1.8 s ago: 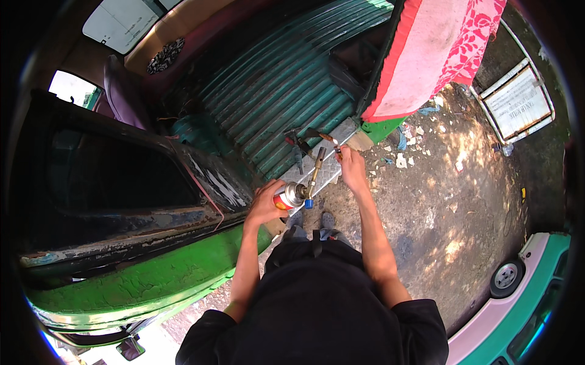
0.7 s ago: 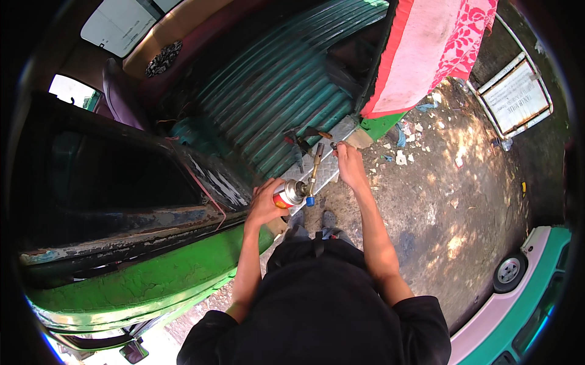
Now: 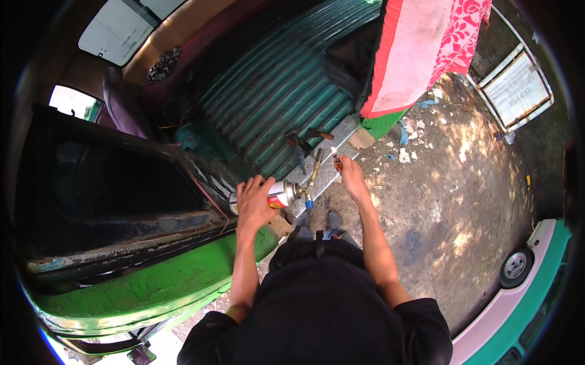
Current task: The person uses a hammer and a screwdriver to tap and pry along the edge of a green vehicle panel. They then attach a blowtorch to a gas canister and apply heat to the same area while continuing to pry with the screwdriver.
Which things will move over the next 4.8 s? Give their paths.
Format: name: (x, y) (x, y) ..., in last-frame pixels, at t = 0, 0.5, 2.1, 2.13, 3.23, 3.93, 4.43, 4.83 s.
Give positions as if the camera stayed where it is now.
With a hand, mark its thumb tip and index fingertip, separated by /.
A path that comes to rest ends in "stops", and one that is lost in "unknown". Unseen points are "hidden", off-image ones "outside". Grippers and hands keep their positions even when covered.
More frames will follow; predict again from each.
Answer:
gas canister with blowtorch head: (281, 194) (283, 198) (306, 200) (306, 201) (305, 196) stops
yellow lighter: (337, 163) (333, 159) (334, 199) (333, 200) (336, 187) stops
left hand: (273, 209)/(273, 184) (278, 212)/(278, 188) (308, 218)/(294, 193) (308, 219)/(294, 194) (310, 215)/(294, 192) stops
right hand: (342, 155)/(337, 161) (338, 152)/(334, 156) (323, 193)/(333, 193) (323, 194)/(333, 193) (325, 185)/(331, 188) stops

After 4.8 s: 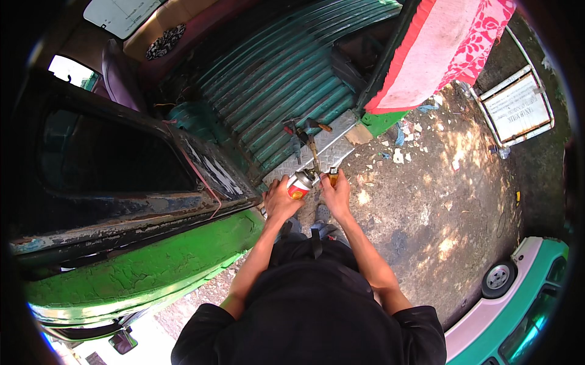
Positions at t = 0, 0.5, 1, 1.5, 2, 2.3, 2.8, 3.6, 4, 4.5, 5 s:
gas canister with blowtorch head: (299, 185) (298, 184) (298, 184) (299, 184) (300, 184) (300, 185) (299, 187) (292, 185) (286, 186) (280, 179) (278, 179)
yellow lighter: (333, 177) (333, 175) (335, 174) (336, 174) (335, 175) (335, 176) (336, 177) (347, 179) (324, 172) (308, 158) (307, 156)
left hand: (302, 203)/(288, 179) (301, 203)/(287, 178) (302, 203)/(287, 177) (301, 201)/(288, 179) (302, 202)/(289, 179) (302, 202)/(289, 180) (302, 203)/(289, 180) (297, 201)/(281, 179) (295, 198)/(281, 176) (289, 190)/(280, 172) (286, 189)/(276, 171)
right hand: (323, 174)/(327, 178) (322, 173)/(324, 174) (323, 172)/(325, 174) (324, 171)/(325, 174) (322, 172)/(325, 173) (322, 173)/(325, 174) (325, 173)/(325, 176) (345, 175)/(344, 171) (323, 171)/(325, 168) (308, 157)/(312, 155) (303, 143)/(309, 134)

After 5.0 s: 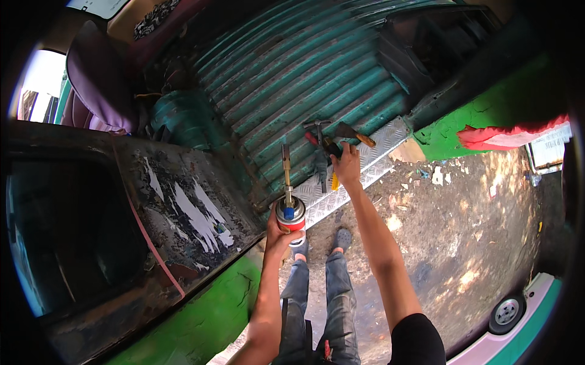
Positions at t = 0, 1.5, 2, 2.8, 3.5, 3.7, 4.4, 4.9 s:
gas canister with blowtorch head: (291, 215) (425, 301) (468, 274) (489, 176) (473, 155) (470, 153) (473, 146) (478, 145)
screwdriver with black and yellow handle: (329, 145) (467, 316) (498, 294) (526, 199) (501, 178) (497, 181) (499, 176) (500, 176)
left hand: (302, 232)/(290, 203) (424, 318)/(433, 291) (466, 291)/(476, 259) (492, 194)/(489, 166) (478, 168)/(472, 151) (475, 164)/(469, 148) (479, 158)/(473, 142) (482, 157)/(477, 141)
right hand: (332, 156)/(340, 145) (457, 295)/(451, 290) (484, 275)/(479, 272) (507, 204)/(503, 203) (486, 184)/(483, 183) stops

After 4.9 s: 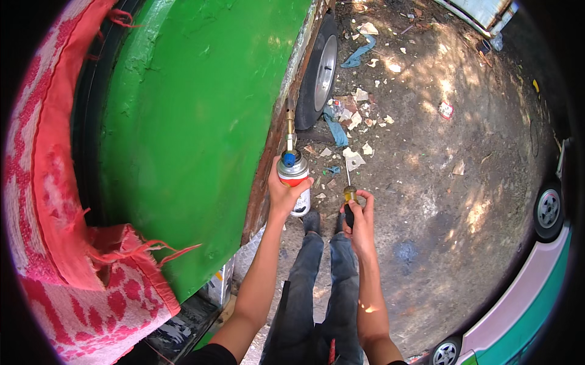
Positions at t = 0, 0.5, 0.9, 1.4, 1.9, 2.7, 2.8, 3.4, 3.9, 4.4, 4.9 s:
gas canister with blowtorch head: (293, 172) (291, 176) (298, 168) (305, 170) (303, 171) (302, 163) (302, 164) (296, 184) (300, 167) (293, 198) (280, 220)
screwdriver with black and yellow handle: (350, 196) (354, 196) (360, 183) (378, 167) (370, 171) (370, 169) (370, 170) (368, 174) (366, 177) (359, 171) (318, 147)
left hand: (313, 180)/(294, 162) (310, 183)/(292, 164) (316, 176)/(296, 156) (323, 174)/(300, 157) (322, 177)/(298, 160) (321, 168)/(298, 150) (321, 168)/(297, 151) (315, 186)/(293, 170) (319, 171)/(297, 155) (311, 204)/(290, 184) (299, 231)/(280, 205)
right hand: (351, 201)/(355, 193) (355, 200)/(360, 192) (362, 187)/(366, 179) (380, 170)/(381, 163) (373, 175)/(375, 167) stops

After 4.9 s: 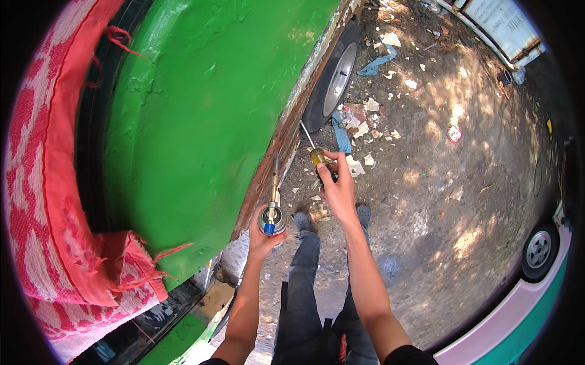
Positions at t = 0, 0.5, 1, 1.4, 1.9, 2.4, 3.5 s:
gas canister with blowtorch head: (271, 222) (289, 212) (313, 209) (303, 209) (285, 203) (267, 201) (270, 200)
screwdriver with black and yellow handle: (318, 159) (305, 158) (296, 159) (293, 148) (298, 149) (295, 155) (298, 150)
left hand: (288, 234)/(273, 206) (302, 231)/(292, 196) (323, 229)/(314, 193) (316, 230)/(307, 192) (297, 225)/(289, 187) (281, 221)/(273, 187) (282, 219)/(274, 185)
right hand: (321, 166)/(325, 157) (304, 168)/(311, 157) (293, 169)/(302, 157) (293, 154)/(302, 145) (293, 161)/(303, 149) (295, 163)/(304, 154) (297, 159)/(306, 147)

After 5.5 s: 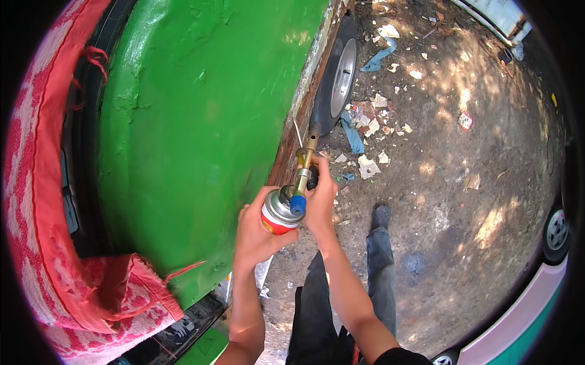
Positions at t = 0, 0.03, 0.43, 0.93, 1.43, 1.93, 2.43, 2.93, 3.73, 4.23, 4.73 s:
gas canister with blowtorch head: (282, 212) (282, 212) (281, 207) (279, 206) (280, 206) (280, 207) (280, 206) (293, 200) (294, 191) (294, 187) (298, 182)
screwdriver with black and yellow handle: (303, 157) (304, 150) (303, 146) (303, 143) (304, 144) (302, 154) (307, 145) (341, 159) (353, 167) stops
left hand: (295, 230)/(283, 194) (296, 229)/(283, 194) (298, 224)/(285, 189) (296, 224)/(284, 190) (297, 224)/(285, 189) (297, 224)/(284, 190) (297, 223)/(283, 189) (308, 214)/(293, 187) (311, 202)/(291, 179) (309, 200)/(291, 176) (313, 195)/(297, 171)
right hand: (300, 168)/(309, 156) (301, 167)/(310, 156) (300, 161)/(309, 149) (300, 160)/(310, 149) (302, 156)/(311, 144) (305, 165)/(313, 153) (306, 159)/(313, 147) (340, 169)/(345, 159) (354, 174)/(358, 165) stops

